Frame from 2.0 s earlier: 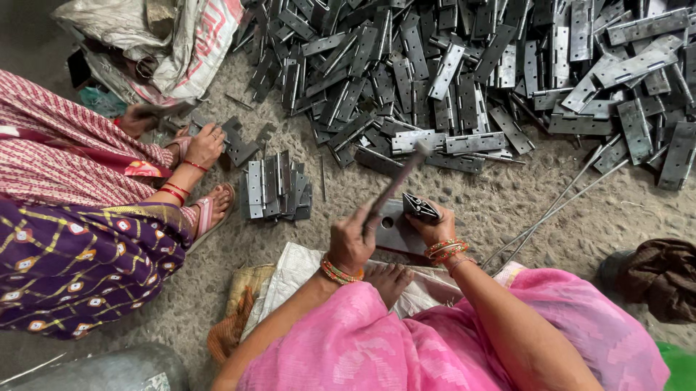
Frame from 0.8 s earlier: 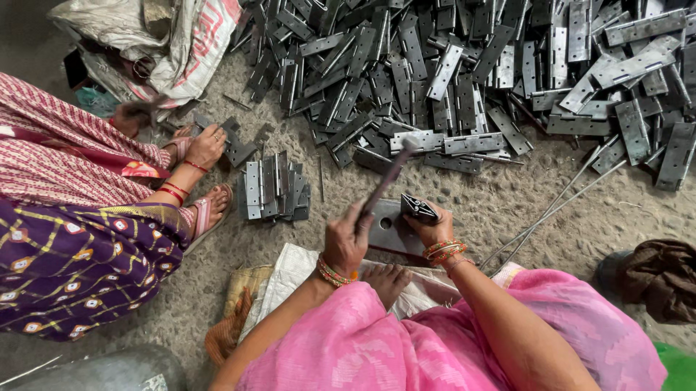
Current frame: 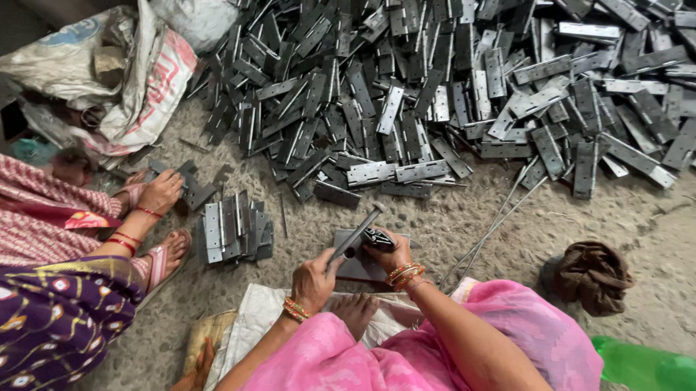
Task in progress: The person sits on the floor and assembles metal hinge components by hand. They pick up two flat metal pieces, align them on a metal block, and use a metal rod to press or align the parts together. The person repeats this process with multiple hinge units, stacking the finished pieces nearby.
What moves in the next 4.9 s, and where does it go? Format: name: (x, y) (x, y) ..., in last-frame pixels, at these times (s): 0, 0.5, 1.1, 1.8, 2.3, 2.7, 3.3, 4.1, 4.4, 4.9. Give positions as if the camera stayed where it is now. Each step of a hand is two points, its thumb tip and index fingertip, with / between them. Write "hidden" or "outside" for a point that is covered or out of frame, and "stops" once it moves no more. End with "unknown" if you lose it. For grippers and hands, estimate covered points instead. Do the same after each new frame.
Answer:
metal rod with a bolt head: (355, 236) (315, 237) (322, 231) (311, 242) (304, 249) stops
bunch of folded metal hinges: (377, 239) (377, 238) (402, 230) (304, 201) outside outside hidden hidden hidden hidden
steel butt hinge: hidden hidden hidden hidden hidden hidden hidden (420, 174) (389, 204) (369, 208)
left hand: (340, 257)/(336, 249) (302, 253)/(297, 251) (336, 245)/(328, 237) (336, 233)/(339, 222) outside (67, 256)/(75, 256) (375, 199)/(373, 196) (403, 189)/(411, 173) (389, 218)/(387, 212) (358, 228)/(358, 218)
right hand: (364, 246)/(367, 230) (366, 248)/(373, 230) (397, 214)/(403, 225) (308, 207)/(306, 172) (322, 187)/(324, 162) (437, 182)/(437, 173) (447, 199)/(451, 189) (403, 232)/(407, 221) (397, 241)/(400, 230) (411, 236)/(414, 224)

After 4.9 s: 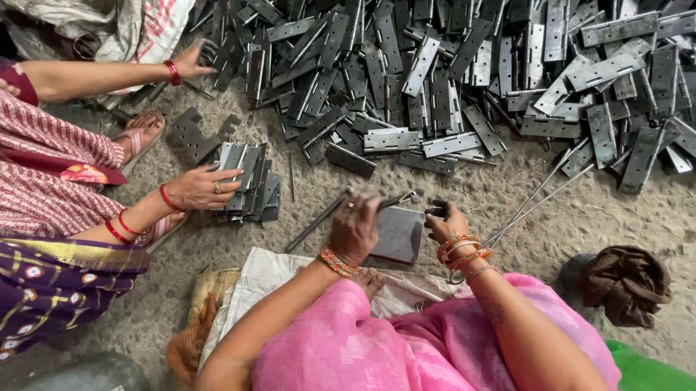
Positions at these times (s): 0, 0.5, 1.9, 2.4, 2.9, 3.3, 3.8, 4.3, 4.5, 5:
steel butt hinge: (389, 201) (404, 224) (457, 213) (457, 216) (449, 213) (458, 211) stops
steel butt hinge: (391, 140) (391, 140) (391, 140) (403, 140) (390, 173) (365, 155) (375, 213) (407, 211) (390, 220) (384, 208)
left hand: (372, 212)/(374, 201) (394, 236)/(389, 223) (387, 156)/(386, 150) (393, 149)/(397, 134) (400, 176)/(398, 167) (359, 179)/(352, 164) (364, 231)/(363, 221) (394, 220)/(393, 219) (381, 211)/(385, 213) (364, 203)/(360, 183)
right hand: (428, 217)/(433, 204) (404, 226)/(406, 224) (465, 202)/(475, 196) (463, 214)/(483, 197) (469, 192)/(490, 178) (432, 204)/(444, 184) (406, 227)/(410, 214) (406, 208)/(405, 203) (402, 216)/(398, 207) (430, 194)/(409, 200)

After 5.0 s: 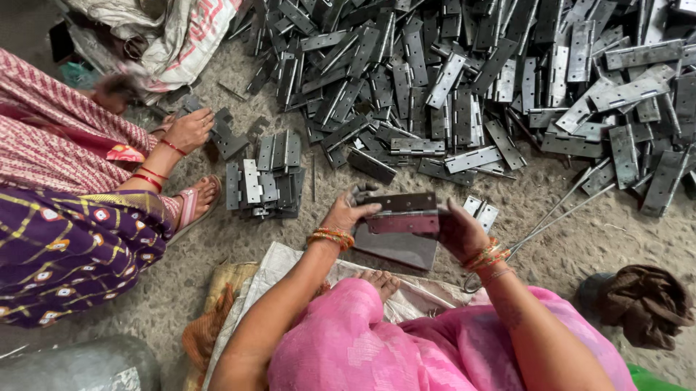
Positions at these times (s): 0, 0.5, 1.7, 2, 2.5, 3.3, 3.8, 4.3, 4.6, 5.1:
metal rod with a bolt head: (329, 225) (329, 225) (306, 115) (371, 193) (382, 161) (336, 210) (346, 210) (338, 221) (333, 228) (333, 228)
steel butt hinge: (402, 213) (428, 226) (424, 212) (422, 214) (421, 216) (472, 226) (493, 231) stops
steel butt hinge: (473, 160) (473, 160) (473, 160) (473, 160) (473, 160) (473, 160) (473, 160) (473, 160) (475, 163) (394, 187)
left hand: (383, 207)/(380, 188) (422, 189)/(421, 175) (303, 172)/(307, 166) (349, 214)/(350, 193) (362, 203)/(359, 183) (319, 225)/(319, 215) (337, 219)/(334, 209) (449, 179)/(465, 164) (445, 178)/(465, 157) (398, 186)/(393, 185)
right hand: (449, 203)/(427, 208) (421, 229)/(420, 223) (416, 216)/(417, 202) (416, 218)/(417, 202) (416, 216)/(419, 202) (467, 211)/(478, 210) (501, 194)/(526, 190) (525, 192)/(534, 182) (503, 194)/(511, 182) (461, 192)/(465, 181)

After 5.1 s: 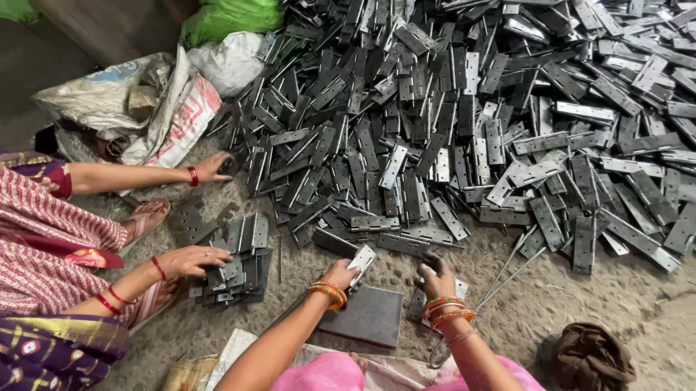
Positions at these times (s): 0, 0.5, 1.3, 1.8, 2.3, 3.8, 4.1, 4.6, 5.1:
metal rod with a bolt head: (288, 313) (288, 313) (288, 313) (288, 313) (291, 311) (345, 299) (328, 266) (341, 309) (319, 289)
steel butt hinge: (359, 264) (354, 284) (368, 292) (373, 295) (398, 282) (375, 297) (372, 299) (376, 303) (384, 296)
left hand: (362, 263)/(358, 261) (347, 304)/(342, 294) (355, 305)/(358, 305) (356, 313)/(352, 310) (329, 298)/(323, 296) (339, 308)/(336, 306) (328, 287)/(324, 291) (337, 322)/(328, 323) (317, 312)/(312, 311)
right hand: (422, 264)/(425, 253) (384, 292)/(391, 282) (368, 293)/(373, 279) (371, 295)/(370, 283) (388, 293)/(402, 277) (388, 306)/(392, 296) (387, 307)/(390, 298) (391, 314)/(393, 306) (394, 309)/(406, 288)

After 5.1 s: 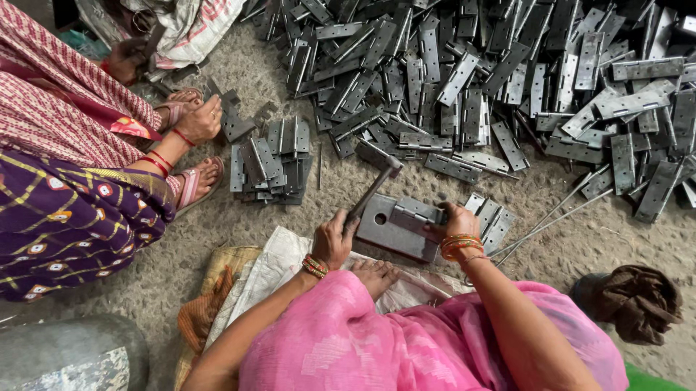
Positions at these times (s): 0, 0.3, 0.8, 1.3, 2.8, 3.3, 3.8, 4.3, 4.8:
metal rod with a bolt head: (370, 194) (388, 227) (383, 224) (371, 195) (396, 192) (422, 189) (373, 101) (407, 207) (408, 196)
steel butt hinge: (416, 216) (430, 220) (431, 227) (428, 206) (419, 219) (418, 212) (418, 208) (417, 211) (413, 212)
left hand: (356, 220)/(350, 219) (369, 241)/(362, 239) (367, 239)/(359, 241) (361, 213)/(353, 215) (381, 210)/(378, 205) (387, 214)/(386, 192) (356, 168)/(352, 147) (385, 224)/(382, 211) (374, 218)/(372, 198)
right hand: (426, 230)/(441, 211) (437, 234)/(457, 232) (428, 237)/(440, 235) (425, 206)/(431, 205) (417, 219)/(420, 219) (412, 217)/(416, 209) stops

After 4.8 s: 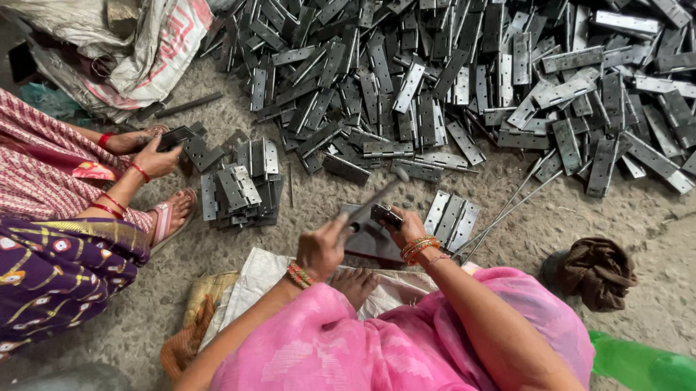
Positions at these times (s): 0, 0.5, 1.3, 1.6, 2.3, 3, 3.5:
metal rod with a bolt head: (373, 201) (323, 207) (313, 218) (314, 217) (314, 215) hidden hidden
steel butt hinge: (386, 217) (431, 212) (474, 225) stops
long thin wire tongs: (502, 215) (502, 215) (498, 226) (507, 220) (582, 186) (550, 201) (550, 201)
left hand: (345, 226)/(341, 207) (314, 225)/(309, 226) (301, 238)/(297, 235) (304, 237)/(299, 232) (305, 235)/(300, 234) (343, 201)/(346, 194) (365, 184)/(373, 174)
right hand: (384, 223)/(387, 210) (423, 210)/(433, 208) (505, 201)/(522, 210) (504, 208)/(509, 211) (577, 190)/(587, 177) (483, 174)/(489, 164) (418, 231)/(414, 224)

